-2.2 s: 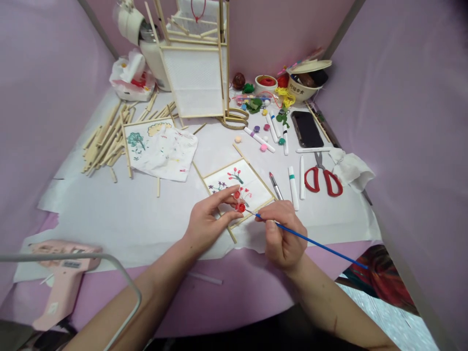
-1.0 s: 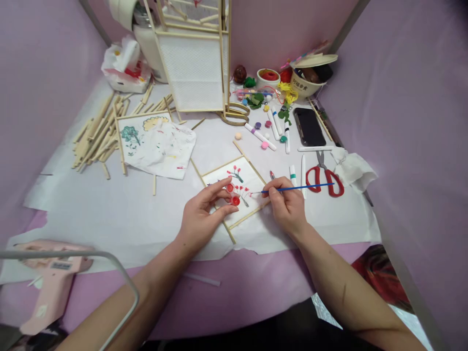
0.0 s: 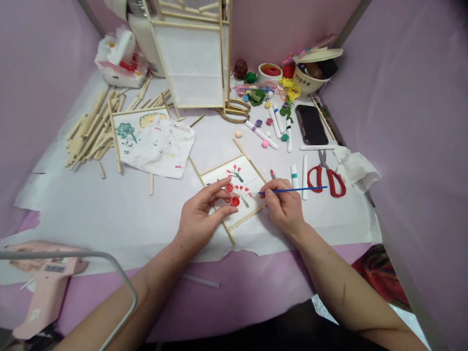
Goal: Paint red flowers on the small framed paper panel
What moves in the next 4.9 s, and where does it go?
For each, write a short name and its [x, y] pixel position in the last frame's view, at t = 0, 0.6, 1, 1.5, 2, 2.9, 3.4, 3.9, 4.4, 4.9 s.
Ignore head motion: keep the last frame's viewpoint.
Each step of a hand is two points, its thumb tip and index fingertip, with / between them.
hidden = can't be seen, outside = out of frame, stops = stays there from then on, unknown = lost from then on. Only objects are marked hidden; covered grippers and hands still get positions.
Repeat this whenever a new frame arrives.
blue paintbrush: [289, 190] [289, 191] [288, 191] [289, 197] [284, 202] [284, 203] [282, 201] stops
right hand: [268, 191]/[263, 196] [268, 191]/[263, 197] [268, 192]/[263, 198] [267, 196]/[264, 201] [263, 199]/[261, 203] [264, 199]/[262, 204] [262, 198]/[261, 202] [262, 198]/[259, 202] [263, 197]/[261, 201] [265, 195]/[262, 200]

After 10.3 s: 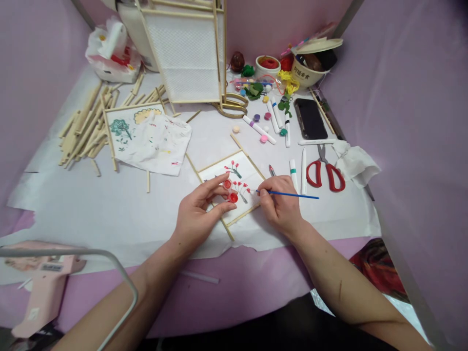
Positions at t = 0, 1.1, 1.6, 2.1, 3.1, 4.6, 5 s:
blue paintbrush: [284, 194] [284, 194] [282, 194] [294, 185] [276, 237] [281, 206] [246, 219]
small red paint pot: [233, 197] [233, 197] [233, 198] [232, 196] [210, 179] [226, 210] [227, 204]
small framed paper panel with red flowers: [233, 185] [233, 185] [233, 185] [233, 185] [238, 193] [234, 187] [234, 187]
left hand: [236, 204]/[228, 175] [236, 204]/[228, 175] [236, 204]/[227, 174] [235, 202]/[226, 174] [215, 188]/[201, 157] [227, 219]/[228, 180] [230, 212]/[231, 179]
right hand: [263, 192]/[260, 196] [263, 192]/[260, 196] [262, 192]/[260, 198] [276, 185]/[268, 189] [259, 231]/[271, 206] [258, 190]/[236, 179] [236, 215]/[231, 208]

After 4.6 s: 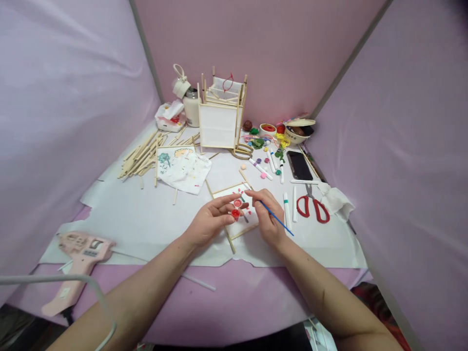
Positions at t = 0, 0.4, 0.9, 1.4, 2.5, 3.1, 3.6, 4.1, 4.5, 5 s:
blue paintbrush: [272, 214] [248, 225] [236, 222] [235, 218] [234, 215] [234, 215] [234, 214] [234, 218] [230, 217] [229, 224]
small red paint pot: [235, 214] [236, 210] [234, 208] [237, 210] [236, 209] [236, 208] [236, 208] [232, 209] [226, 205] [227, 213]
red pen: [271, 204] [271, 204] [271, 204] [281, 195] [274, 209] [272, 209] [280, 206] [267, 200] [244, 201] [270, 207]
small framed paper panel with red flowers: [237, 211] [237, 211] [237, 211] [237, 211] [237, 211] [237, 211] [237, 211] [242, 212] [254, 228] [249, 226]
left hand: [236, 218]/[238, 195] [238, 214]/[240, 195] [237, 212]/[237, 195] [238, 213]/[239, 197] [237, 211]/[238, 196] [237, 211]/[238, 196] [237, 211]/[238, 196] [234, 213]/[236, 192] [229, 208]/[231, 185] [229, 217]/[232, 198]
right hand: [258, 202]/[244, 194] [241, 223]/[238, 215] [276, 207]/[269, 198] [270, 200]/[267, 181] [258, 210]/[262, 209] [257, 211]/[260, 209] [263, 204]/[262, 202] [261, 202]/[257, 197] [245, 203]/[237, 206] [267, 206]/[263, 207]

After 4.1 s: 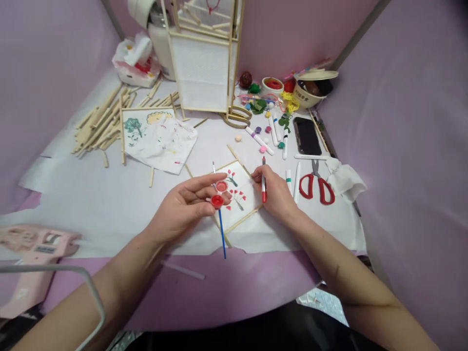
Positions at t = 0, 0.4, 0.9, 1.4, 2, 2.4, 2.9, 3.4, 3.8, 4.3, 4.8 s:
blue paintbrush: [220, 213] [212, 214] [214, 219] [211, 219] [210, 215] stops
small red paint pot: [217, 201] [205, 198] [212, 205] stops
red pen: [264, 180] [238, 186] [269, 190] [271, 189] [260, 191] stops
small framed paper panel with red flowers: [234, 195] [247, 215] [242, 211] [236, 211] stops
left hand: [219, 206]/[223, 176] [208, 205]/[214, 169] [213, 212]/[218, 183] [211, 215]/[217, 188] stops
right hand: [257, 184]/[253, 178] [237, 187]/[228, 189] [264, 189]/[260, 190] [253, 186]/[247, 186] [247, 193]/[251, 197] [244, 193]/[248, 197] [246, 194]/[251, 198] stops

